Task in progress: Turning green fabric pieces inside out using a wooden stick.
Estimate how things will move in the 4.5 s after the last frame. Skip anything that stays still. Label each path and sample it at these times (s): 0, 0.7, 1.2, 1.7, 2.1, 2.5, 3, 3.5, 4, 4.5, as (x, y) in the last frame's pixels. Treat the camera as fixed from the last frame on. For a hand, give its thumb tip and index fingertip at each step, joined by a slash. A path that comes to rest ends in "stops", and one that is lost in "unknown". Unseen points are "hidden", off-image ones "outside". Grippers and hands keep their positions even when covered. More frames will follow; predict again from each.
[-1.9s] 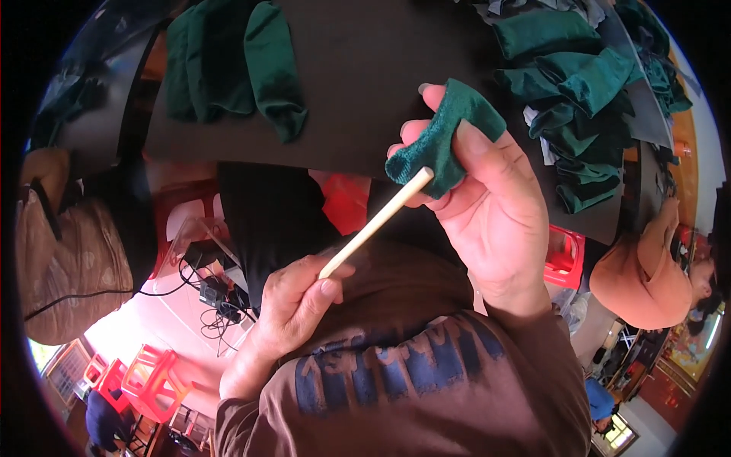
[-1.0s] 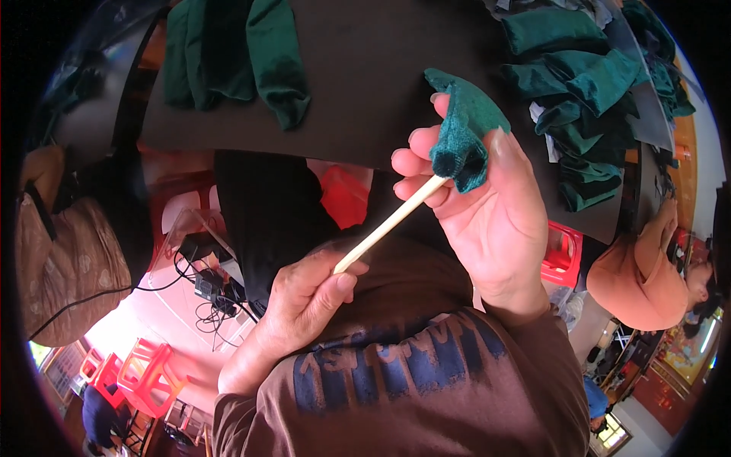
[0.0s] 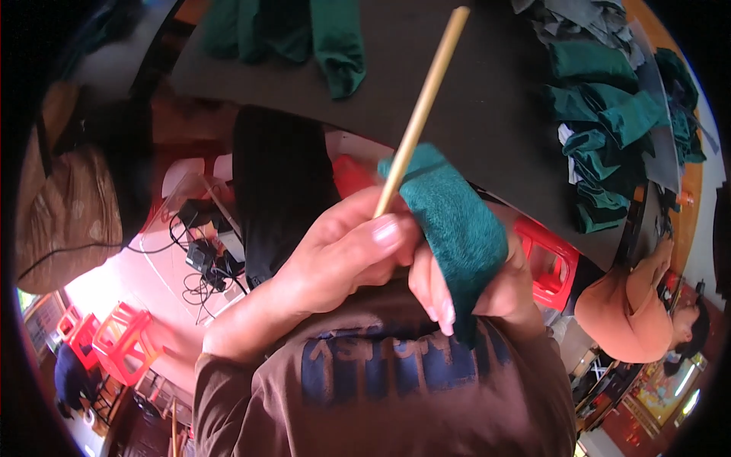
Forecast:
wooden stick: (419, 117) (452, 151) (431, 236) (417, 238) (376, 237) (396, 266) (393, 261) (386, 271) (389, 264) (419, 215)
green velvet fabric piece: (457, 228) (498, 188) (523, 173) (511, 174) (436, 181) (469, 218) (467, 221) (466, 240) (479, 233) hidden
left hand: (390, 222)/(420, 221) (383, 255)/(399, 252) (371, 287)/(376, 281) (379, 282)/(383, 284) (372, 254)/(388, 271) (392, 285)/(396, 287) (390, 277)/(396, 291) (387, 284)/(389, 290) (393, 279)/(393, 285) (380, 264)/(383, 270)
right hand: (459, 301)/(442, 290) (535, 176)/(488, 165) (565, 158)/(512, 158) (517, 215)/(504, 175) (419, 240)/(428, 231) (488, 217)/(467, 209) (470, 243)/(454, 233) (491, 230)/(482, 221) (492, 224)/(498, 230) unknown

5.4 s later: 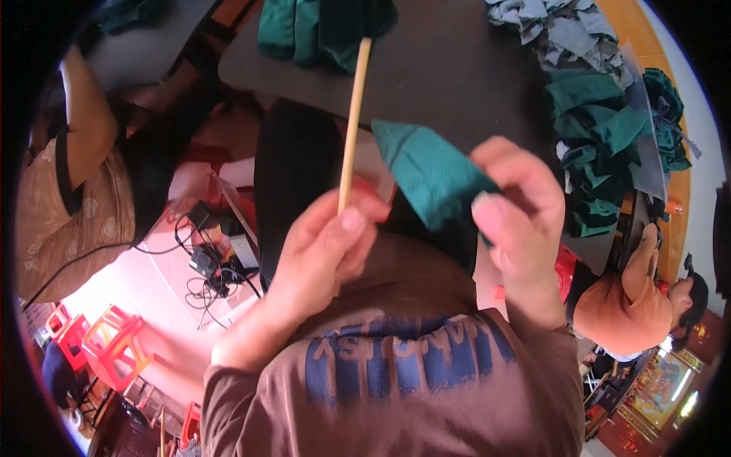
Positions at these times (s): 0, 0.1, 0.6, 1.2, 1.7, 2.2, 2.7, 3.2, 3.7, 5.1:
wooden stick: (353, 128) (383, 149) (416, 163) (434, 170) (440, 237) (434, 247) (433, 193) (455, 166) (453, 157) (436, 230)
green velvet fabric piece: (434, 174) (433, 208) (454, 229) (470, 227) (514, 197) (512, 196) (495, 197) (452, 212) (478, 204) (499, 186)
left hand: (356, 214)/(379, 221) (372, 197)/(400, 204) (434, 252)/(427, 243) (429, 254)/(431, 255) (393, 275)/(390, 281) (386, 278)/(381, 283) (389, 253)/(395, 268) (432, 250)/(428, 233) (431, 241)/(435, 248) (427, 252)/(420, 276)
right hand: (473, 208)/(477, 190) (462, 267)/(467, 245) (443, 306)/(438, 276) (495, 245)/(468, 237) (523, 224)/(503, 215) (501, 234)/(496, 228) (501, 228)/(478, 224) (451, 259)/(445, 246) (496, 228)/(475, 236) (480, 236)/(477, 232)

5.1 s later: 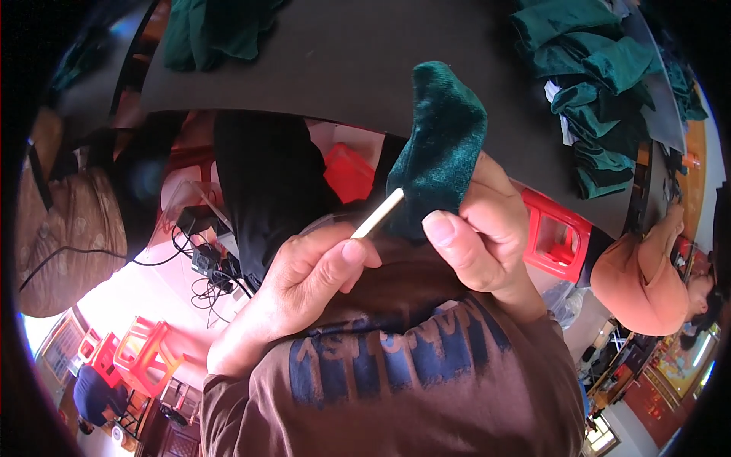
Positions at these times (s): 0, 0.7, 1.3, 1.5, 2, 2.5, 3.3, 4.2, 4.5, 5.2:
wooden stick: (379, 214) (385, 240) (376, 244) (374, 247) (378, 245) (373, 251) (371, 248) (370, 232) (371, 239) (358, 242)
green velvet fabric piece: (440, 149) (465, 188) (459, 178) (470, 181) (498, 186) (464, 198) (469, 204) (439, 177) (447, 193) (428, 193)
left hand: (359, 246)/(372, 267) (367, 261)/(382, 281) (366, 264)/(377, 264) (364, 267)/(373, 265) (368, 268)/(375, 267) (371, 269)/(384, 264) (372, 267)/(375, 264) (363, 251)/(375, 262) (365, 259)/(373, 258) (357, 260)/(365, 257)
right hand: (419, 221)/(420, 215) (502, 185)/(426, 182) (423, 186)/(426, 184) (433, 188)/(441, 177) (464, 196)/(474, 163) (428, 213)/(425, 191) (522, 194)/(451, 151) (452, 185)/(459, 203) (470, 184)/(465, 172) (423, 212)/(450, 211)

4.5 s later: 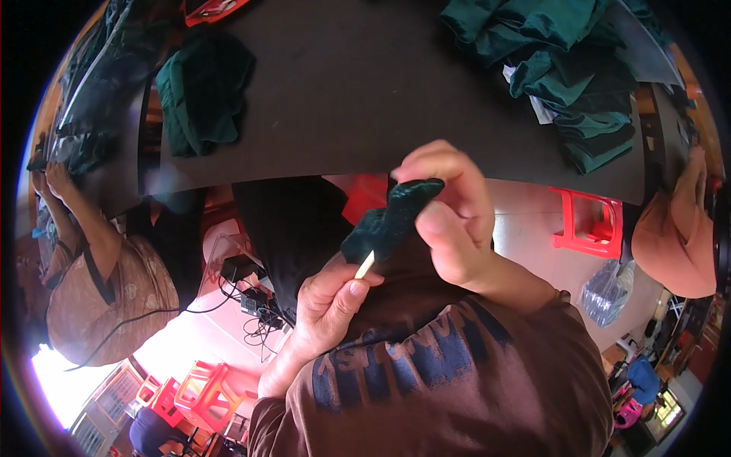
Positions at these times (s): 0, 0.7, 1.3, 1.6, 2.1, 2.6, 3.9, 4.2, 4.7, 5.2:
wooden stick: (365, 265) (356, 269) (356, 275) (359, 277) (360, 280) (360, 279) (360, 252) (354, 267) (370, 277) (364, 283)
green velvet fabric piece: (392, 219) (380, 223) (385, 230) (391, 236) (388, 242) (398, 241) (392, 198) (387, 216) (403, 215) (403, 238)
left hand: (358, 284)/(374, 280) (353, 285)/(368, 281) (354, 292)/(370, 283) (359, 292)/(369, 285) (360, 293)/(371, 288) (359, 295)/(368, 285) (351, 261)/(365, 257) (348, 278)/(369, 268) (369, 287)/(379, 284) (368, 293)/(375, 278)
right hand: (409, 207)/(407, 196) (378, 240)/(406, 232) (383, 249)/(414, 241) (404, 240)/(417, 227) (388, 263)/(418, 247) (413, 245)/(434, 242) (377, 324)/(388, 313) (401, 270)/(414, 242) (393, 234)/(386, 221) (370, 283)/(338, 244)

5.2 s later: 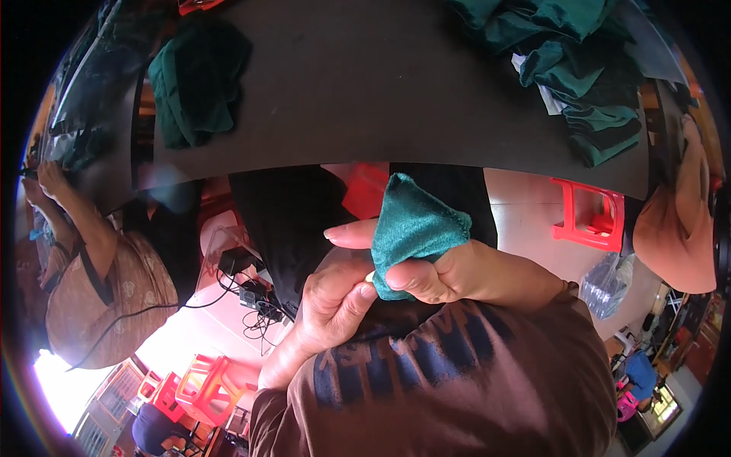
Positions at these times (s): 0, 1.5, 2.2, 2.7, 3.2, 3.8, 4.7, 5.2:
wooden stick: (370, 276) (366, 262) (364, 257) (360, 261) (360, 261) (338, 229) (298, 165) (392, 185)
green velvet fabric piece: (413, 231) (405, 210) (410, 205) (404, 212) (415, 217) (406, 230) (388, 244) (392, 248)
left hand: (374, 288)/(381, 271) (371, 275)/(379, 261) (364, 266)/(375, 255) (365, 268)/(371, 262) (367, 273)/(370, 261) (370, 276)/(368, 265) (318, 257)/(320, 213) (379, 263)/(376, 239)
right hand: (379, 279)/(344, 237) (422, 211)/(435, 210) (412, 200)/(417, 195) (394, 232)/(402, 218) (411, 233)/(409, 223) (396, 256)/(397, 241) (384, 268)/(403, 246) (378, 236)/(369, 209)

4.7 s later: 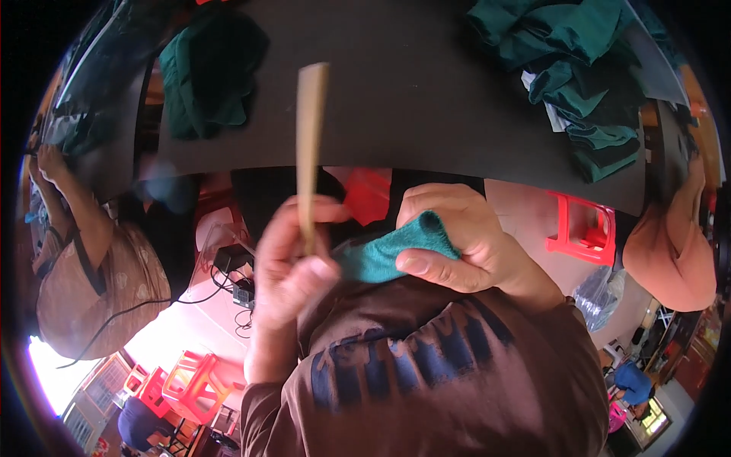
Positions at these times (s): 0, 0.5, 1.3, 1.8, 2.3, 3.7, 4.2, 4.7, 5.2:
wooden stick: (308, 166) (401, 190) (381, 194) (407, 184) (418, 178) (414, 173) (348, 188) (297, 217) (271, 221)
left hand: (326, 260)/(328, 216) (386, 267)/(382, 244) (363, 237)/(366, 238) (388, 208)/(385, 210) (399, 204)/(395, 203) (398, 203)/(396, 199) (335, 229)/(339, 225) (297, 264)/(296, 255) (285, 265)/(289, 256)
right hand: (396, 272)/(413, 251) (392, 240)/(383, 214) unknown

